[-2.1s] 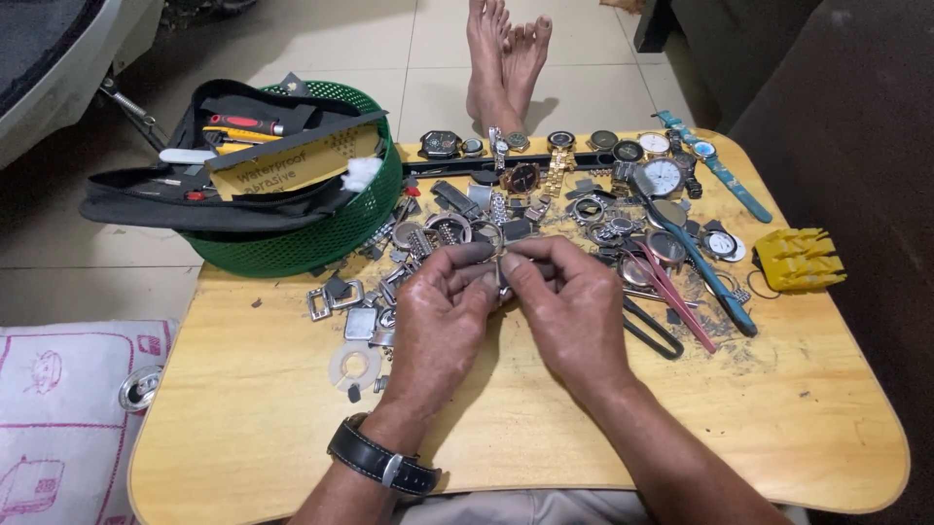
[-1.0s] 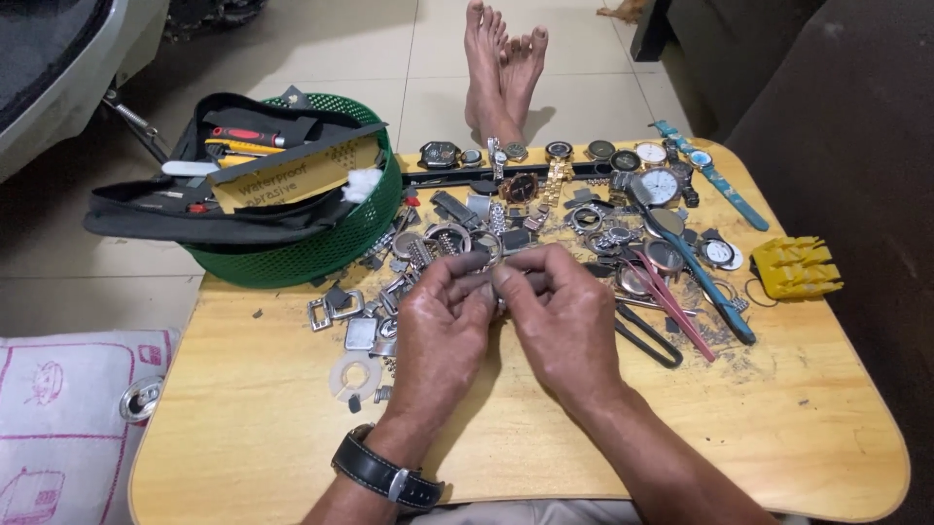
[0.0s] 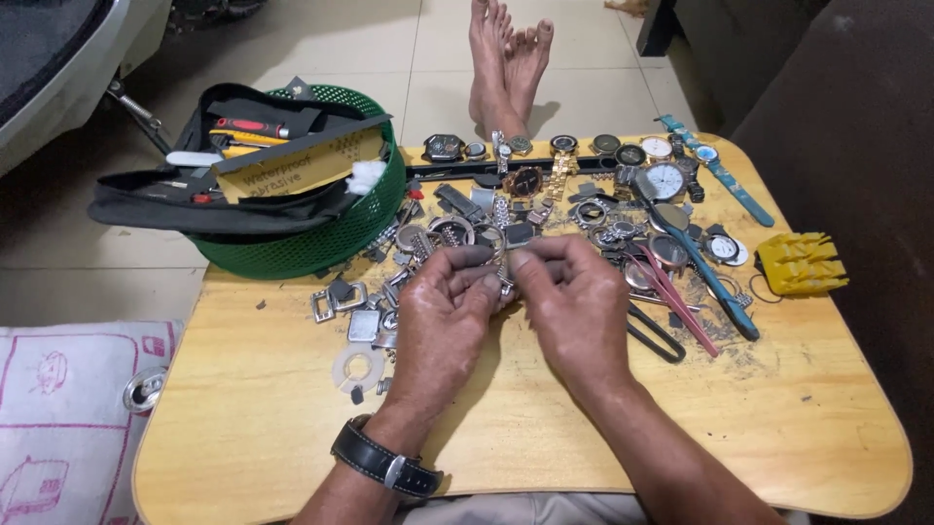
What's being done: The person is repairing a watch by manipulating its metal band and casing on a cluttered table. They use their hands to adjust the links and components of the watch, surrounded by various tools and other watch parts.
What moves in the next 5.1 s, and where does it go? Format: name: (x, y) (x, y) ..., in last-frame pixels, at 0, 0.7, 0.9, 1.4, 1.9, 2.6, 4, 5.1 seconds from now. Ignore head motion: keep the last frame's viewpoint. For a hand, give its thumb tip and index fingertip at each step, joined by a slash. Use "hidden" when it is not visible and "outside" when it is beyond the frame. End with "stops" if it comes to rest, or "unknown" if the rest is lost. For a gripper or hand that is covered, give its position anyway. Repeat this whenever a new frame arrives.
right hand: (526, 258)/(527, 253) (508, 262)/(510, 256) (507, 265)/(509, 260) (526, 256)/(525, 251) (506, 266)/(510, 260) (506, 263)/(508, 257) (514, 249)/(516, 243) (510, 266)/(512, 260)

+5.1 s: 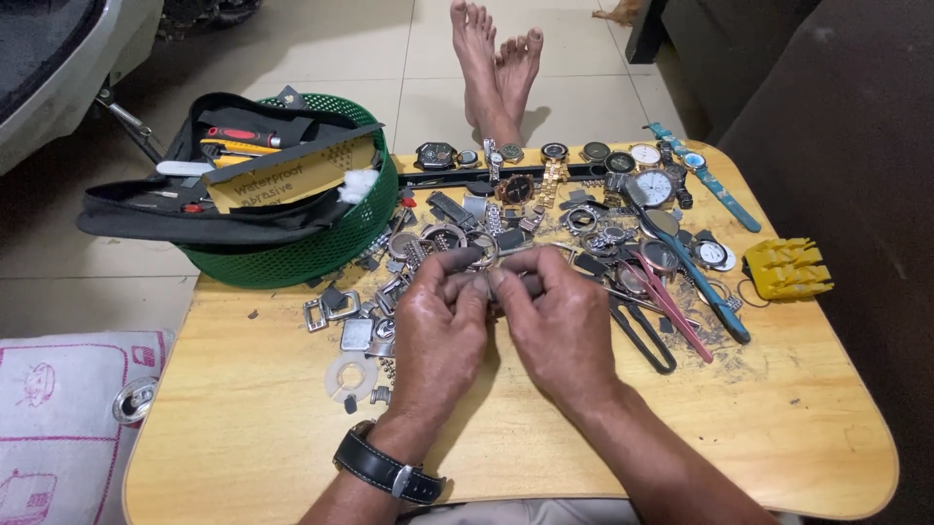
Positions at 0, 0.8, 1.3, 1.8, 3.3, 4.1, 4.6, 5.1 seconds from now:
right hand: (504, 274)/(507, 267) (510, 260)/(518, 258) (507, 268)/(511, 264) (506, 282)/(506, 274) (506, 268)/(511, 263) (509, 270)/(509, 264) (512, 268)/(509, 263) (519, 262)/(518, 256)

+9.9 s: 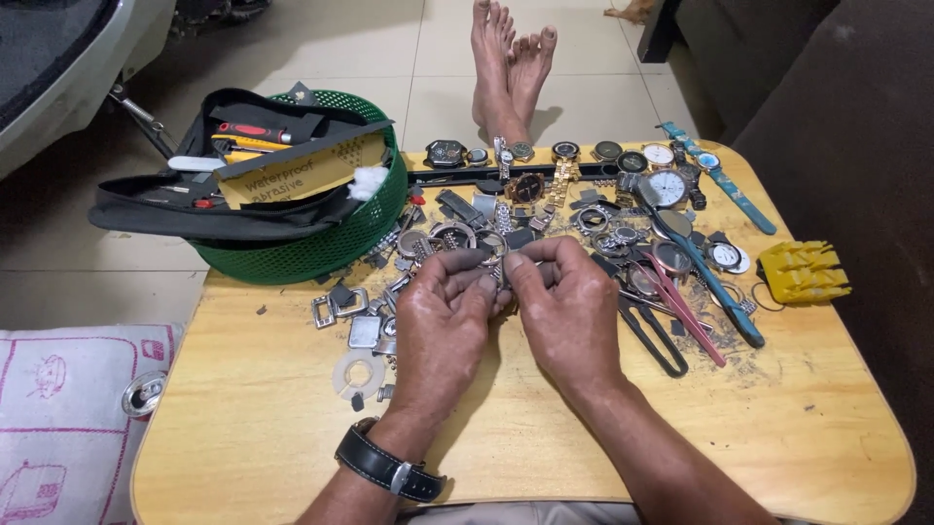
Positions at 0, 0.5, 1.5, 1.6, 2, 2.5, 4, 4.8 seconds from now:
left hand: (486, 285)/(481, 254) (488, 292)/(483, 258) (489, 291)/(484, 258) (489, 293)/(484, 255) (483, 286)/(476, 253) (489, 287)/(488, 256) (490, 293)/(487, 259) (497, 302)/(496, 270)
right hand: (521, 258)/(520, 255) (510, 265)/(514, 261) (505, 272)/(509, 266) (508, 267)/(513, 262) (513, 266)/(513, 260) (516, 263)/(517, 260) (507, 285)/(508, 276) (520, 273)/(522, 262)

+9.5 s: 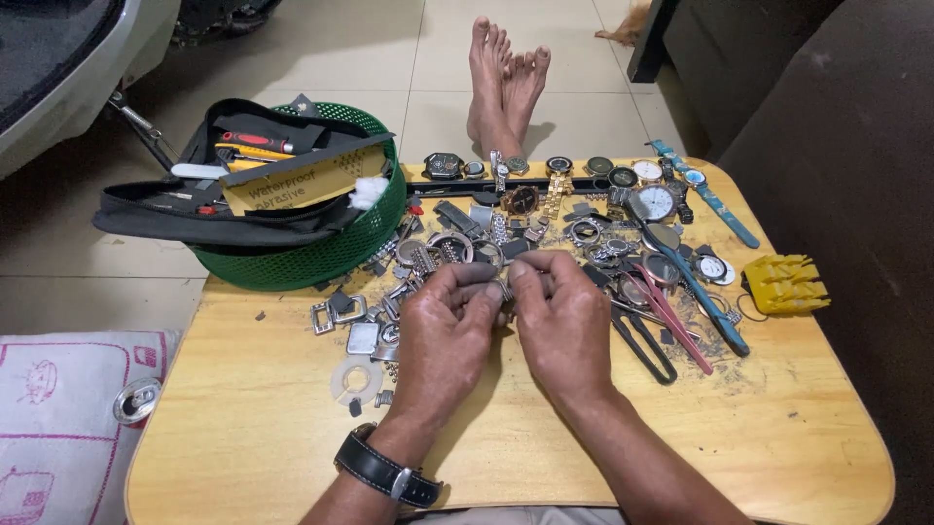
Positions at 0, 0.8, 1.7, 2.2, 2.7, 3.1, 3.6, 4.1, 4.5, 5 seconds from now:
left hand: (492, 292)/(494, 271) (483, 286)/(482, 261) (480, 287)/(481, 262) (480, 286)/(483, 263) (476, 283)/(475, 258) (481, 287)/(478, 258) (483, 282)/(480, 255) (486, 289)/(483, 259) (478, 282)/(471, 256) (478, 283)/(473, 256)

